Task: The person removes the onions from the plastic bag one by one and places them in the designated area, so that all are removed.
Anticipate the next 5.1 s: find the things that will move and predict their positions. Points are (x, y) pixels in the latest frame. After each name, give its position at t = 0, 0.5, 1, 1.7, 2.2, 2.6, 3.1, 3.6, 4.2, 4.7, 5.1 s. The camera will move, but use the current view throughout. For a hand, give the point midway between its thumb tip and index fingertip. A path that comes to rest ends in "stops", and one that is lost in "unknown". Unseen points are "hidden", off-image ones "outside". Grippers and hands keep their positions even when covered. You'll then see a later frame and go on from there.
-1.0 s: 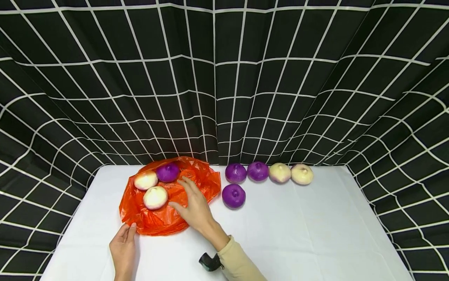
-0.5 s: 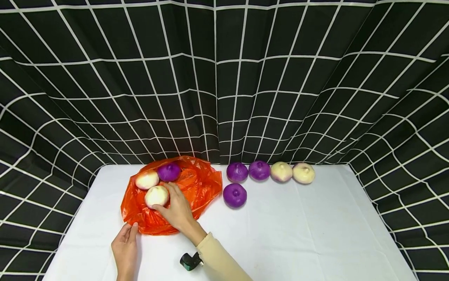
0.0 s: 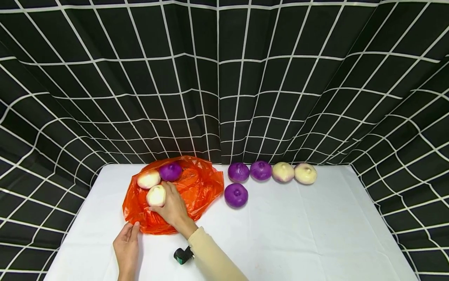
white onion: (156, 196) (161, 196) (172, 197) (182, 194) (205, 185) (223, 186) (245, 188) (259, 190) (262, 197) stops
right hand: (160, 194) (164, 194) (174, 196) (184, 194) (208, 185) (226, 186) (249, 187) (262, 190) (266, 197) (268, 197) (262, 185)

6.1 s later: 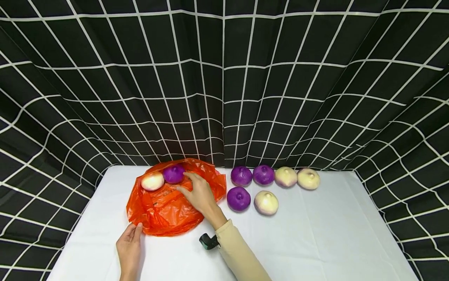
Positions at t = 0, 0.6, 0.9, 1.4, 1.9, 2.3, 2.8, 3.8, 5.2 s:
purple onion: (174, 174) (173, 171) (173, 172) (171, 179) (177, 184) (191, 186) (213, 188) (262, 182) (293, 201)
right hand: (184, 180) (177, 171) (178, 172) (176, 178) (183, 182) (196, 185) (219, 187) (268, 182) (301, 201)

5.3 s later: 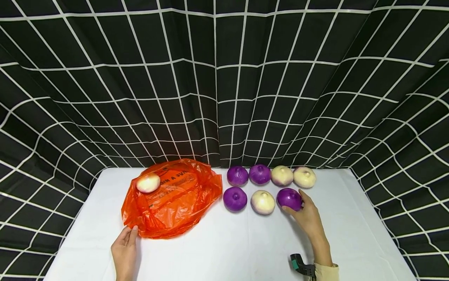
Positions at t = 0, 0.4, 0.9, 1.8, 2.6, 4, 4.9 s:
white onion: (148, 183) (148, 183) (148, 183) (148, 183) (147, 183) (158, 193) (250, 185)
right hand: (298, 199) (290, 187) (257, 168) (173, 186) (153, 183) (162, 192) (255, 185)

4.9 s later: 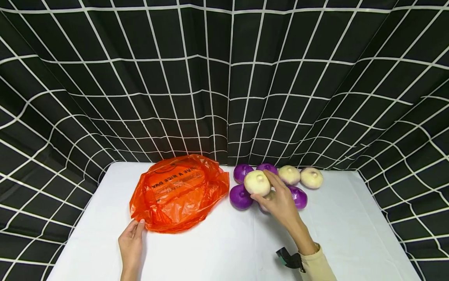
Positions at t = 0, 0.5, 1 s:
white onion: (257, 183) (285, 185) (323, 194)
right hand: (262, 184) (292, 184) (329, 193)

